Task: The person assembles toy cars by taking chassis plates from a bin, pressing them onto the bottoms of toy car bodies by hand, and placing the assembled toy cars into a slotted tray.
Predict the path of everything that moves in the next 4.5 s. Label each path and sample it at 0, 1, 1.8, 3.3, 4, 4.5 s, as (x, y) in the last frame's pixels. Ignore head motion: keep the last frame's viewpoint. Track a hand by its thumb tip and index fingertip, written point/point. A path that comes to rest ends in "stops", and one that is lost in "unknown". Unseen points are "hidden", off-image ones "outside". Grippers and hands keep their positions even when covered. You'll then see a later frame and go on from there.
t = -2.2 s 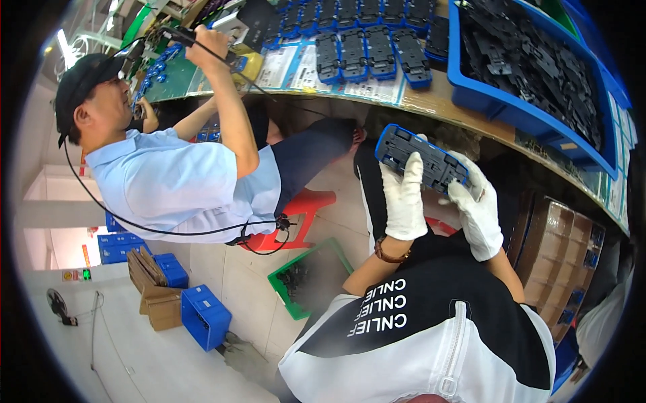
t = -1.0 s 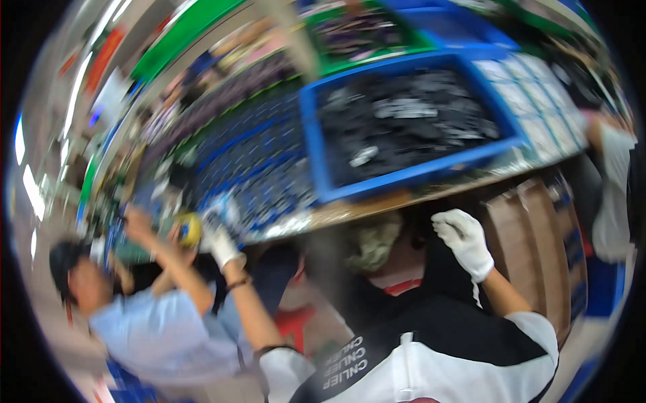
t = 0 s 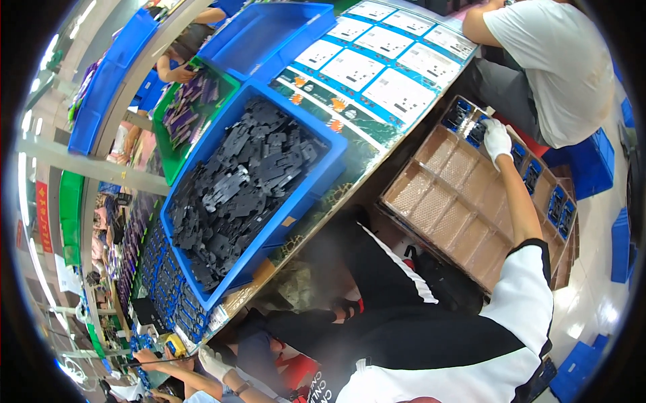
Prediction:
blue toy car body: (477, 130) (479, 130) (465, 128) (425, 202) (287, 308) (259, 329)
left hand: (201, 350)/(200, 345) (218, 361)/(218, 356) (232, 356)/(235, 352) (344, 264)/(365, 251) (259, 319)/(285, 290) (239, 339)/(251, 312)
right hand: (489, 129)/(485, 121) (492, 122)/(490, 121) (477, 141)/(475, 136) (433, 212)/(418, 205) (262, 264)/(265, 248) (225, 176)/(224, 168)

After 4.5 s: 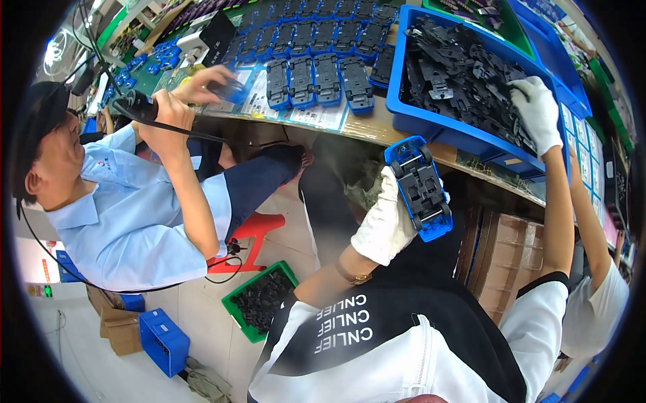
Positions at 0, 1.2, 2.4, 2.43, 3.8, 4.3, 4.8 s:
blue toy car body: (419, 188) (399, 178) (382, 167) (382, 167) (340, 161) (235, 82) hidden
black chassis plate: hidden (530, 85) (384, 167) (384, 167) (340, 161) (235, 82) hidden
left hand: (381, 170)/(426, 167) (361, 163)/(406, 155) (373, 159)/(378, 146) (373, 160)/(378, 147) (339, 162)/(324, 146) (246, 91)/(242, 75) (238, 96)/(229, 90)
right hand: (517, 88)/(516, 82) (522, 106)/(527, 73) (405, 194)/(414, 158) (404, 194)/(413, 158) (371, 197)/(378, 163) (463, 217)/(464, 208) (554, 181)/(573, 174)

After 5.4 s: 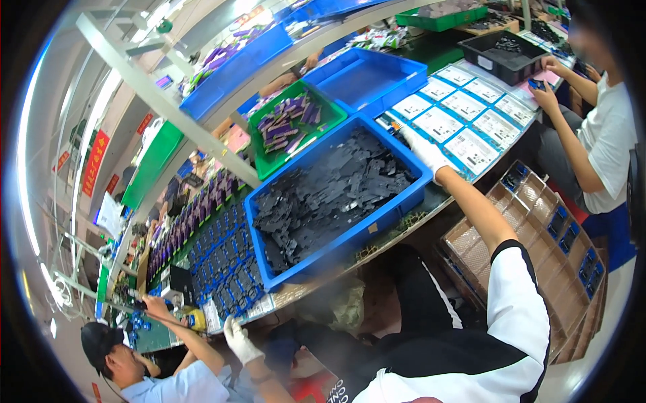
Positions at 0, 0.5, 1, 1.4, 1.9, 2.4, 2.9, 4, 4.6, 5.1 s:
blue toy car body: (390, 125) (426, 124) (332, 270) (319, 294) (306, 305) (307, 305) (293, 313) (298, 309) (301, 315) (306, 311)
black chassis plate: hidden hidden hidden hidden hidden (363, 189) (379, 187) (313, 303) (310, 311) (314, 308)
left hand: (232, 321)/(229, 315) (273, 316)/(272, 304) (312, 284)/(333, 249) (289, 304)/(314, 273) (281, 314)/(304, 285) (280, 314)/(304, 285) (302, 323)/(298, 293) (314, 303)/(305, 289) (304, 310)/(295, 299) (302, 309)/(299, 301)
right hand: (413, 144)/(406, 130) (436, 139)/(440, 106) (361, 286)/(343, 240) (378, 185)/(391, 170) (379, 196)/(368, 185) (373, 193)/(372, 183) (396, 185)/(402, 182) (326, 314)/(308, 302) (329, 319)/(331, 291) (331, 308)/(334, 287)

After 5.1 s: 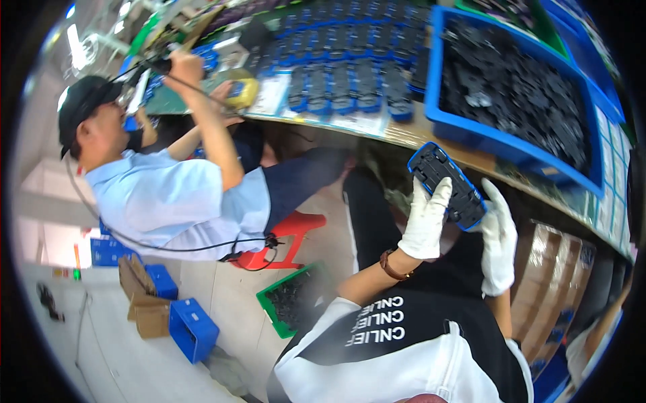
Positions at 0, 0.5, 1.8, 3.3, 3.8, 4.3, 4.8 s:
blue toy car body: (447, 186) (279, 86) hidden hidden hidden hidden hidden
blue toy car body: hidden hidden (592, 146) (619, 149) (517, 178) (489, 189) (479, 192)
black chassis plate: (447, 186) (279, 86) hidden hidden hidden hidden hidden
left hand: (436, 178)/(431, 162) (272, 99)/(261, 93) (361, 119)/(365, 115) (520, 205)/(515, 158) (516, 177)/(515, 156) (484, 189)/(482, 163) (470, 188)/(474, 166)
right hand: (484, 214)/(486, 186) (518, 230)/(520, 218) (584, 169)/(599, 149) unknown

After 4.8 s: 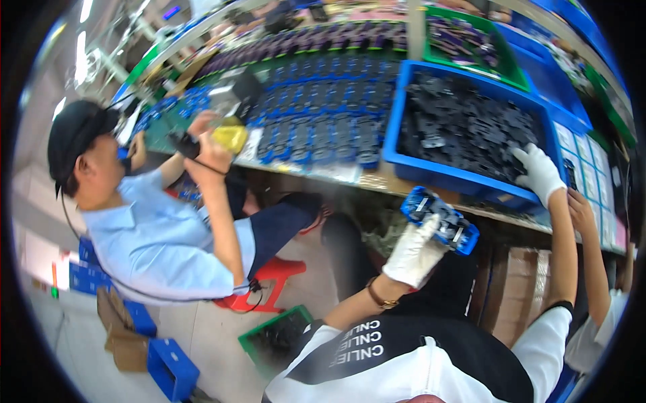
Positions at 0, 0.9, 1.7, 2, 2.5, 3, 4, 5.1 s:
blue toy car body: (440, 220) (418, 210) (421, 213) (422, 220) (415, 221) (403, 223) (236, 139) hidden
black chassis plate: hidden (426, 207) (421, 214) (422, 221) (414, 222) (403, 224) (236, 139) hidden
left hand: (431, 217)/(434, 199) (389, 220)/(422, 190) (410, 209)/(407, 189) (420, 221)/(412, 194) (420, 216)/(411, 199) (396, 217)/(401, 204) (255, 140)/(243, 136) (286, 190)/(286, 182)
right hand: (522, 181)/(516, 153) (438, 230)/(436, 188) (457, 229)/(466, 199) (451, 227)/(446, 210) (436, 239)/(440, 212) (435, 235)/(430, 218) (473, 258)/(475, 244) (571, 219)/(578, 210)

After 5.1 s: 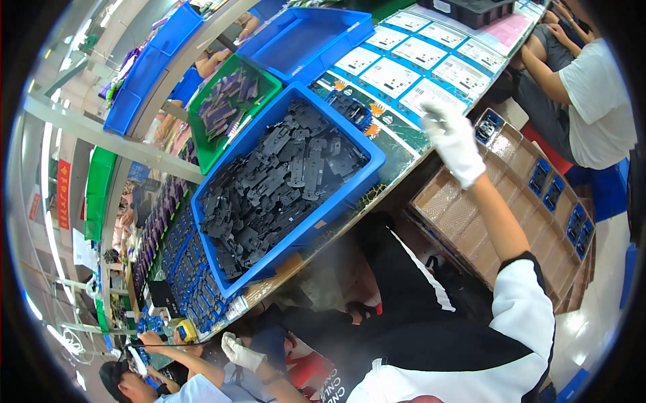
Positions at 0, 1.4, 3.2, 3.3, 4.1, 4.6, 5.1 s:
blue toy car body: (350, 111) (330, 259) (318, 268) (319, 266) (327, 278) (317, 284) (314, 288)
black chassis plate: hidden (291, 191) (273, 309) (278, 303) (283, 315) (279, 316) (276, 319)
left hand: (228, 339)/(224, 333) (273, 298)/(289, 272) (265, 319)/(269, 296) (270, 309)/(269, 295) (270, 320)/(265, 304) (265, 317)/(262, 307) (265, 323)/(258, 313)
right hand: (426, 125)/(427, 106) (311, 192)/(294, 185) (287, 320)/(265, 312) (291, 314)/(270, 306) (301, 308)/(296, 289) (305, 337)/(293, 291) (310, 318)/(308, 304)

